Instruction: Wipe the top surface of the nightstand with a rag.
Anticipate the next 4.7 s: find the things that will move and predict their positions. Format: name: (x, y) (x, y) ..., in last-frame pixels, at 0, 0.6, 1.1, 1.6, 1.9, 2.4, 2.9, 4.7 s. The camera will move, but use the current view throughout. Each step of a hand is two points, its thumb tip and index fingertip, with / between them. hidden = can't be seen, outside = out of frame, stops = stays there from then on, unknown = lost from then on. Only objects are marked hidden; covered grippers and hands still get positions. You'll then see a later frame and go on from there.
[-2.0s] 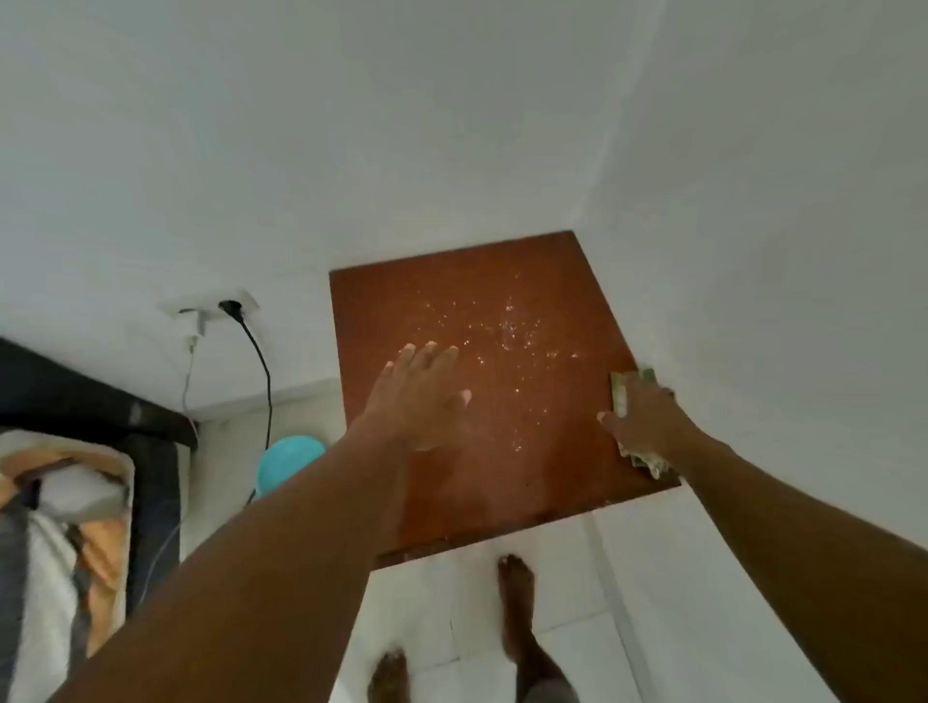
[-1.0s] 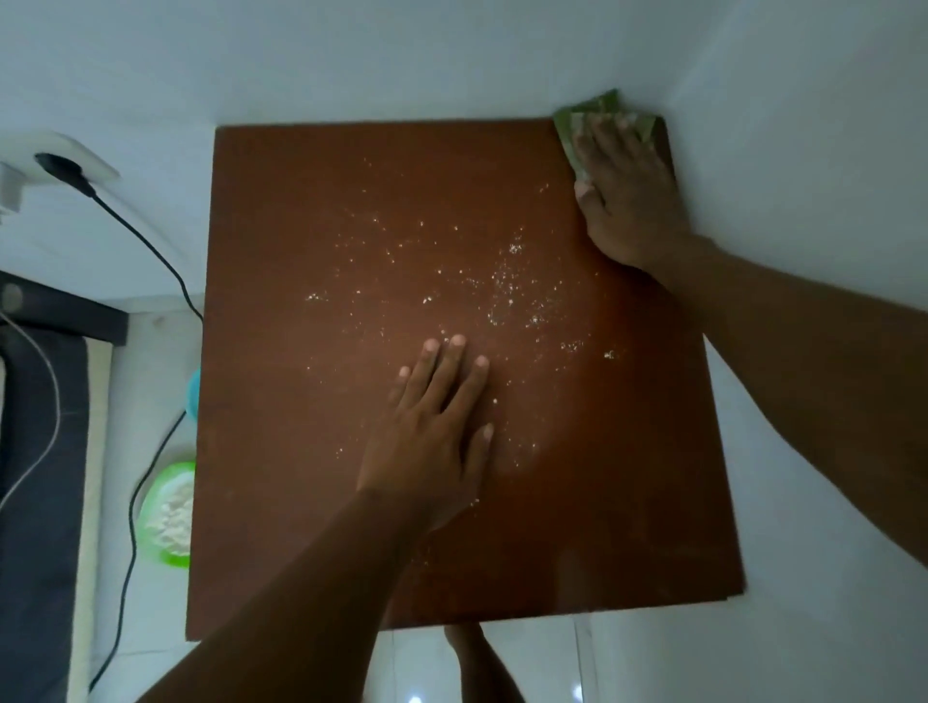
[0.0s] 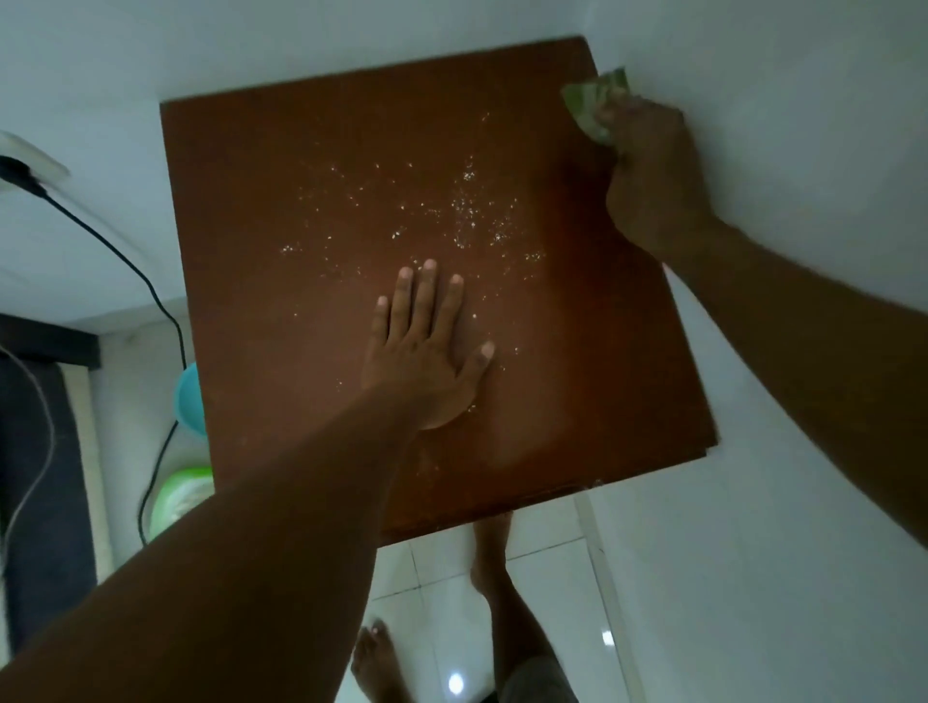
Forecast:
green checked rag: (597, 104) (651, 313) (570, 173) (486, 114) (509, 244) (570, 511) (445, 130) (444, 275)
left hand: (485, 338)/(450, 270) (491, 339)/(449, 268) (481, 336)/(453, 268) (473, 335)/(451, 271) (471, 334)/(449, 270) (471, 339)/(452, 272) (469, 338)/(447, 272) (388, 371)/(354, 309)
right hand: (634, 168)/(609, 120) (644, 363)/(649, 316) (601, 203)/(579, 160) (480, 92)/(480, 48) (505, 238)/(509, 186) (575, 517)/(564, 474) (436, 115)/(447, 102) (435, 325)/(441, 265)

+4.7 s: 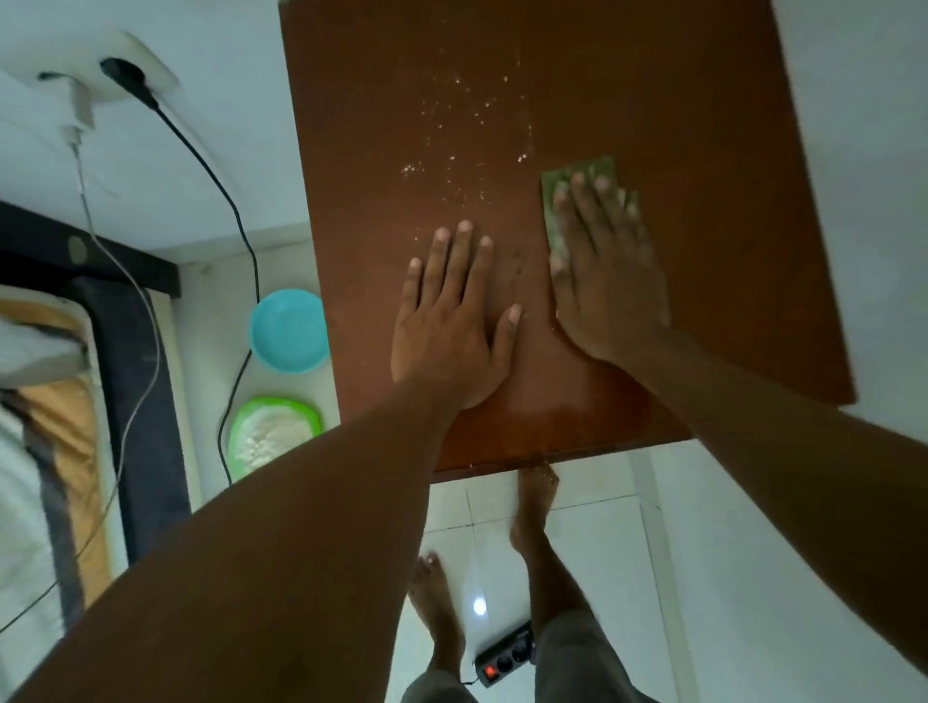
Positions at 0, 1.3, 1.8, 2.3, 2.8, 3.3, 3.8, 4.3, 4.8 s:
green checked rag: (577, 203) (479, 44) (514, 341) (492, 118) (451, 85) (501, 347) (436, 126) (412, 53) (477, 365)
left hand: (510, 303)/(476, 236) (439, 281)/(407, 216) (438, 282)/(408, 216) (409, 221)/(387, 163) (401, 214)/(379, 158) (398, 211)/(377, 155) (402, 330)/(374, 274) (400, 326)/(375, 269) (390, 326)/(374, 268)
right hand: (561, 258)/(573, 193) (483, 33)/outside (522, 361)/(527, 307) (504, 124)/(492, 76) (450, 123)/(456, 55) (506, 394)/(502, 340) (473, 173)/(442, 117) (413, 95)/(416, 25) (474, 418)/(477, 357)

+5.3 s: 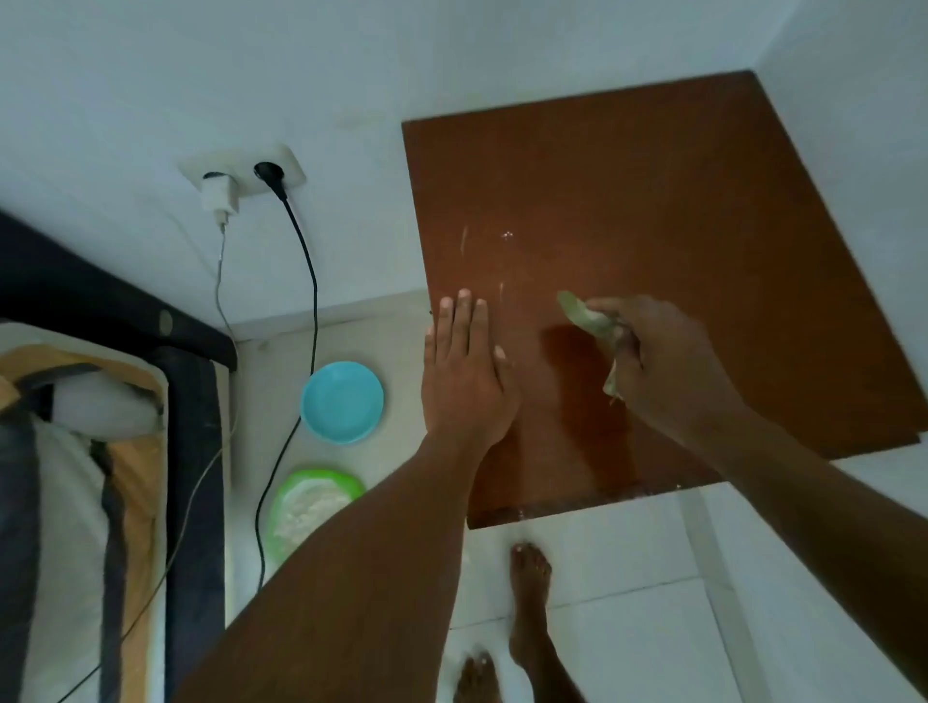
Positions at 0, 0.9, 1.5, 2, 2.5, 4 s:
green checked rag: (594, 328) (490, 207) (534, 440) (468, 176) (442, 214) (414, 165)
left hand: (494, 344)/(475, 298) (464, 297)/(450, 254) (455, 299)/(441, 257) (439, 300)/(415, 265) (438, 297)/(420, 268) (424, 323)/(440, 303)
right hand: (625, 333)/(592, 306) (482, 210)/(482, 166) (531, 472)/(527, 427) (469, 140)/(458, 128) (435, 203)/(437, 161) (404, 179)/(412, 133)

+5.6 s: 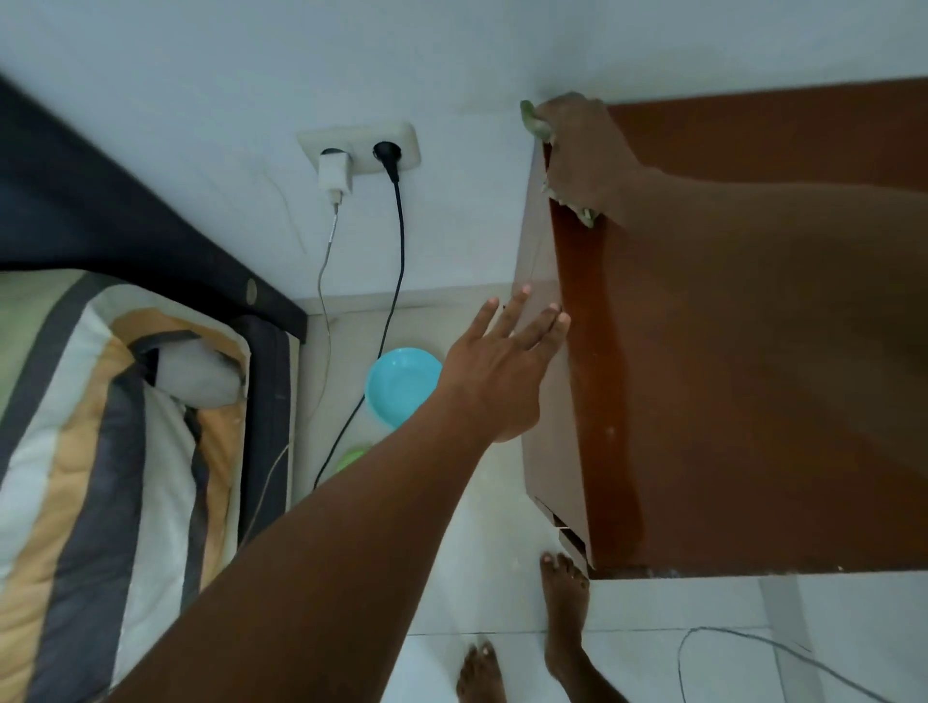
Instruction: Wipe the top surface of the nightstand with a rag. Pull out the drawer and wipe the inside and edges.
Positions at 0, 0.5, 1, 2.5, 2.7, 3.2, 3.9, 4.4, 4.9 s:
green checked rag: hidden (576, 241) (612, 511) (807, 543) (806, 554) (827, 587) (815, 588) (676, 660) (651, 684)
wooden drawer with silver lock: hidden hidden hidden (845, 621) (845, 621) (832, 631) (844, 664) outside outside
left hand: (523, 373)/(566, 303) (517, 381)/(560, 308) (533, 398)/(566, 319) (662, 637)/(655, 567) (683, 632)/(655, 557) (735, 669)/(702, 577) (754, 693)/(706, 599) (607, 682)/(588, 635) (597, 671)/(605, 653)

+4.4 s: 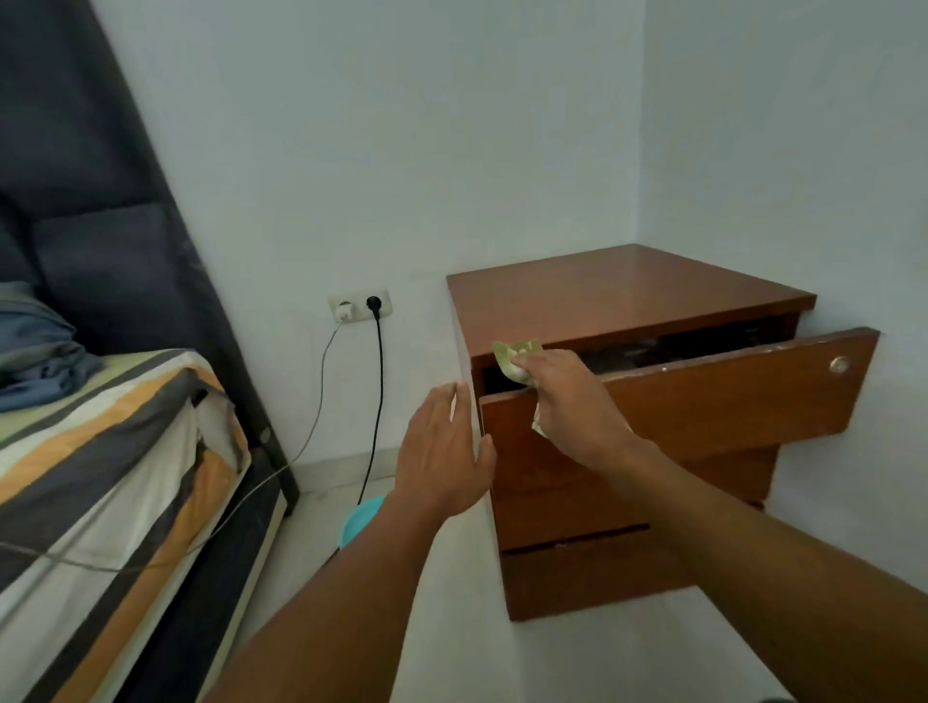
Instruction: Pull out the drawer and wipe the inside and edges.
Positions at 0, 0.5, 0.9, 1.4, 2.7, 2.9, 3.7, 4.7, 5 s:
green checked rag: (518, 365) (506, 382) (593, 368) (706, 353) (834, 321) (742, 326) (599, 352) (584, 353) (631, 353)
wooden drawer with silver lock: (682, 413) (684, 416) (686, 411) (662, 410) (647, 414) (656, 411) (669, 404) (668, 405) (660, 404)
left hand: (492, 425)/(463, 374) (490, 439)/(473, 375) (562, 421)/(550, 360) (640, 389)/(612, 334) (676, 396)/(624, 325) (668, 383)/(616, 317) (517, 362)/(498, 325) (537, 354)/(521, 319) (534, 352)/(518, 317)
right hand: (530, 394)/(516, 353) (519, 406)/(503, 379) (611, 396)/(595, 365) (714, 379)/(707, 344) (857, 353)/(844, 324) (771, 322)/(748, 308) (618, 356)/(613, 334) (603, 365)/(595, 350) (647, 369)/(640, 353)

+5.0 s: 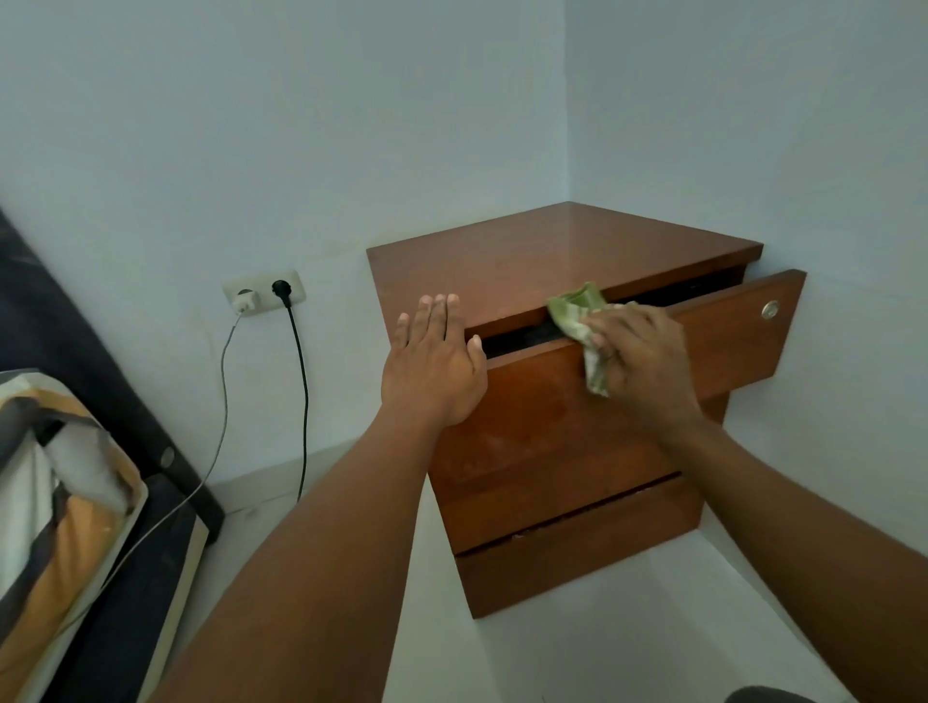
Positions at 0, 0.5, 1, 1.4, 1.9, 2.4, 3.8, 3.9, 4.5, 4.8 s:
green checked rag: (583, 325) (509, 393) (646, 348) (712, 343) (580, 328) (579, 360) (487, 407) (488, 397) (444, 396) (473, 458)
wooden drawer with silver lock: (616, 377) (603, 356) (571, 361) stops
left hand: (471, 333)/(449, 293) (473, 320)/(440, 291) (485, 365)/(479, 310) (494, 391)/(499, 338) (457, 406)/(466, 357) (429, 440)/(445, 398) (419, 489)/(431, 438) (427, 485)/(436, 434) (392, 482)/(393, 425) (422, 491)/(429, 435)
right hand: (602, 341)/(592, 324) (513, 406)/(511, 382) (632, 356)/(671, 340) (745, 344)/(744, 348) (561, 337)/(597, 296) (594, 361)/(625, 326) (486, 424)/(485, 387) (487, 420)/(484, 383) (452, 427)/(432, 393) (478, 478)/(468, 446)

